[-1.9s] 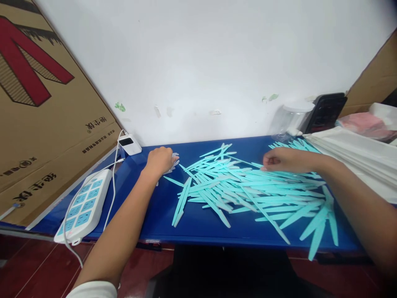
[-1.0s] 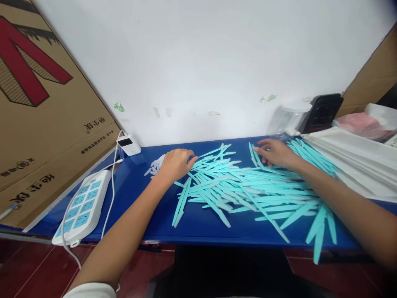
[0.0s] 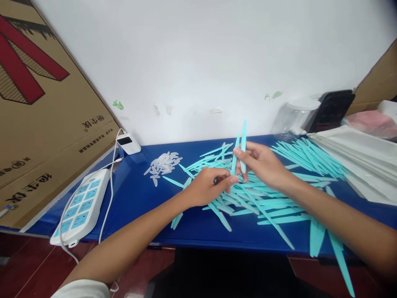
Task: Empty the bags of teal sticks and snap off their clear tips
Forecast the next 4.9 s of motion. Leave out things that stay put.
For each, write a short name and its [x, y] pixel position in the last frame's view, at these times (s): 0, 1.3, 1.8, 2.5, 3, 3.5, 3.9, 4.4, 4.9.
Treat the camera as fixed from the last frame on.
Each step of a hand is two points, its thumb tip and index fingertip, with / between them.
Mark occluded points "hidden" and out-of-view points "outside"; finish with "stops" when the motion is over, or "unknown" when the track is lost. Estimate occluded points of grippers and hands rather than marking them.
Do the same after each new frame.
pair of teal sticks: [239, 151] [298, 126] [313, 131] [294, 161] hidden hidden hidden hidden hidden
single teal stick: hidden hidden hidden hidden [279, 167] [279, 167] [279, 167] [275, 169] [270, 145]
left hand: [240, 178]/[231, 193] [229, 171]/[222, 186] [222, 165]/[216, 176] [221, 165]/[216, 175] [222, 166]/[217, 176] [202, 154]/[198, 160] [185, 151]/[180, 154] [172, 154]/[167, 156] [185, 152]/[178, 156]
right hand: [233, 153]/[235, 158] [273, 133]/[281, 136] [302, 141]/[305, 137] [287, 158]/[312, 162] [295, 152]/[308, 154] [284, 155]/[292, 151] [293, 159]/[302, 155] [281, 172]/[284, 168] [265, 152]/[274, 155]

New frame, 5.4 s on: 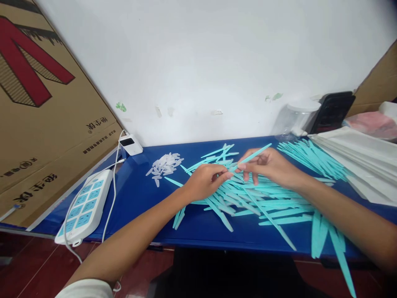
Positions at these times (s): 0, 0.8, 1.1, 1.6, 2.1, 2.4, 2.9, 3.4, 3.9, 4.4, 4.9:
single teal stick: [251, 156] [302, 147] hidden hidden hidden hidden hidden hidden hidden hidden hidden
single teal stick: hidden hidden hidden hidden hidden hidden hidden hidden [240, 158] [240, 157] [250, 150]
left hand: [233, 174]/[226, 182] [199, 154]/[191, 163] [188, 154]/[181, 160] [198, 158]/[192, 160] [216, 170]/[216, 169] [220, 172]/[216, 172] [220, 170]/[213, 171] [212, 160]/[206, 164] [211, 155]/[206, 165] stops
right hand: [240, 168]/[240, 168] [303, 147]/[294, 146] [301, 143]/[294, 145] [235, 173]/[224, 161] [236, 170]/[230, 167] [232, 176]/[233, 171] [235, 168]/[230, 166] [240, 161]/[238, 167] [238, 165]/[244, 169] [235, 165]/[231, 166] [244, 150]/[240, 159]

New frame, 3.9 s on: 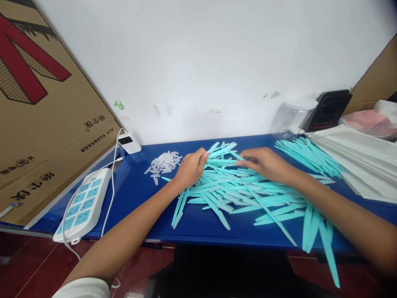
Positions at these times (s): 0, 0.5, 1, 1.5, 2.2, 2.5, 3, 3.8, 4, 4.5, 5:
small bunch of teal sticks: [212, 154] [213, 152] [213, 152] [220, 153] [198, 142] [217, 149] [228, 154] [227, 155] [224, 159] [225, 166] [226, 169]
single teal stick: [238, 156] [238, 155] [247, 148] hidden hidden hidden hidden hidden hidden hidden hidden
left hand: [209, 154]/[204, 164] [208, 151]/[206, 162] [209, 152]/[205, 163] [219, 158]/[215, 169] [202, 145]/[204, 155] [218, 154]/[219, 163] [229, 161]/[233, 173] [236, 171]/[218, 173] [231, 165]/[219, 171] [217, 154]/[206, 172] [221, 158]/[208, 171]
right hand: [236, 163]/[242, 167] [233, 163]/[229, 164] [242, 148]/[238, 157] [233, 167]/[230, 162] [239, 153]/[239, 159] [230, 156]/[229, 168] [227, 163]/[232, 176] [227, 161]/[233, 170] [228, 164]/[237, 174] [227, 170]/[239, 182] [229, 174]/[242, 181]

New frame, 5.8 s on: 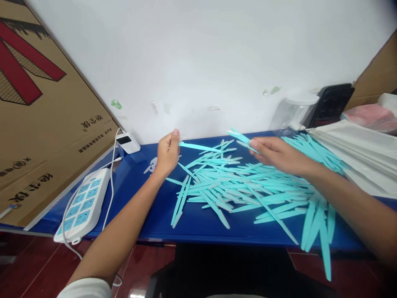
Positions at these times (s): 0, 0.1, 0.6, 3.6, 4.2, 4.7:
small bunch of teal sticks: [246, 142] [245, 139] [240, 148] hidden hidden hidden
left hand: [179, 131]/[175, 148] [188, 136]/[184, 153] [189, 137]/[187, 155] [166, 157]/[165, 157] [206, 160]/[204, 152] [222, 168]/[218, 163]
right hand: [248, 144]/[260, 155] [247, 139]/[252, 154] [234, 154]/[245, 168] [294, 143]/[300, 140] [250, 169]/[251, 168] [243, 162]/[244, 164]

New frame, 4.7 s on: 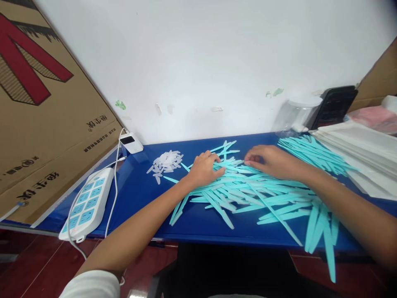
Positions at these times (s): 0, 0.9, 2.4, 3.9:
bunch of teal sticks: hidden hidden [219, 167] [227, 158]
left hand: [225, 168]/[220, 164] [211, 160]/[213, 161] [225, 170]/[215, 170] [235, 163]/[240, 163]
right hand: [245, 163]/[247, 165] [246, 160]/[246, 164] [248, 160]/[249, 163] [236, 161]/[222, 146]

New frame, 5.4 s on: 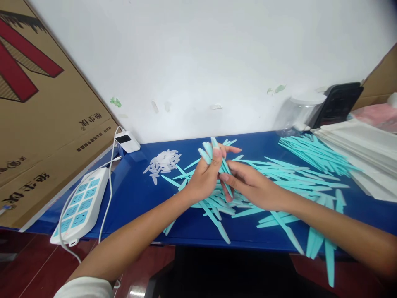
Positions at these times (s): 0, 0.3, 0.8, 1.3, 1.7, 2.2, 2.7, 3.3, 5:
bunch of teal sticks: [216, 162] [220, 159] [222, 161] [224, 160] [224, 161] [227, 159] [234, 150] [249, 138] [261, 141]
left hand: [222, 147]/[229, 159] [220, 144]/[217, 155] [215, 146]/[214, 157] [213, 146]/[206, 161] [213, 149]/[199, 165] [206, 142]/[194, 163] [217, 152]/[202, 169] [187, 141]/[171, 154] [180, 146]/[170, 155]
right hand: [221, 179]/[222, 183] [228, 169]/[236, 178] [230, 170]/[237, 179] [231, 166]/[242, 175] [232, 167]/[243, 176] [234, 165]/[242, 174] [241, 157]/[241, 165] [251, 144]/[252, 154] [268, 144]/[276, 155]

